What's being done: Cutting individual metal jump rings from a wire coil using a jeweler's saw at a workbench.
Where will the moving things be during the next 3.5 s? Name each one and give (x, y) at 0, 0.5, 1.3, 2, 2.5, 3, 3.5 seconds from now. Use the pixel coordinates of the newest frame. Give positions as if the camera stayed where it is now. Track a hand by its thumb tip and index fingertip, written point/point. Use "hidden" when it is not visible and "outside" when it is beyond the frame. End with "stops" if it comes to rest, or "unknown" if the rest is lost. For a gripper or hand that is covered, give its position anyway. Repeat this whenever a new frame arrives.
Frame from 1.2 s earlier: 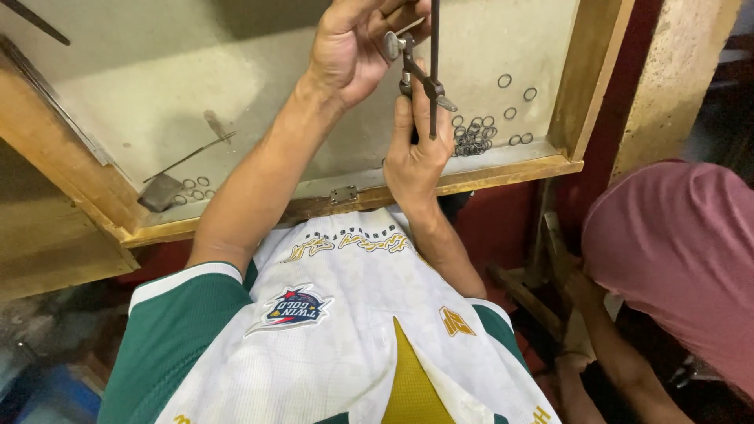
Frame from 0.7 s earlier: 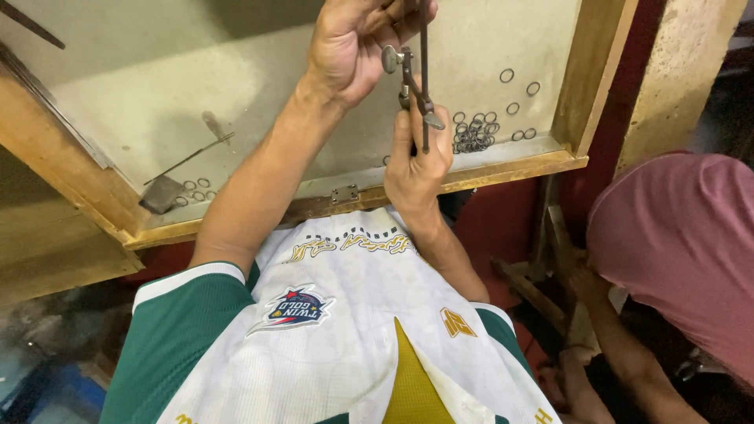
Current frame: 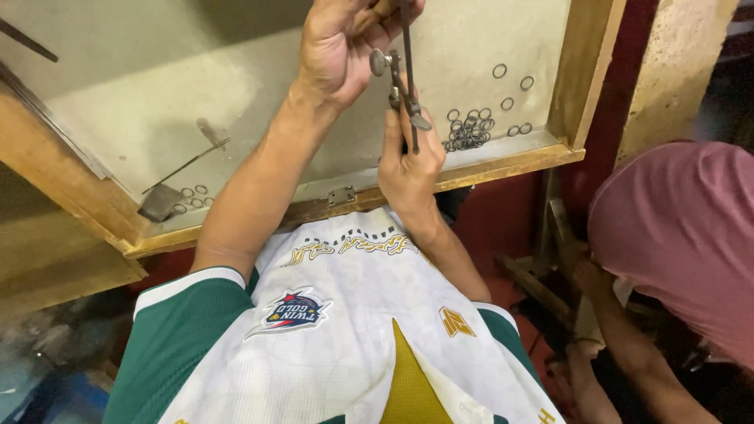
jeweler's saw: (406, 87) (413, 66) (413, 47) (408, 52) (408, 61) (410, 70) (401, 93)
right hand: (392, 115)/(403, 86) (392, 105)/(403, 74) (393, 93)/(401, 59) (391, 100)/(395, 71) (393, 105)/(398, 76) (395, 110)/(401, 81) (391, 126)/(402, 100)

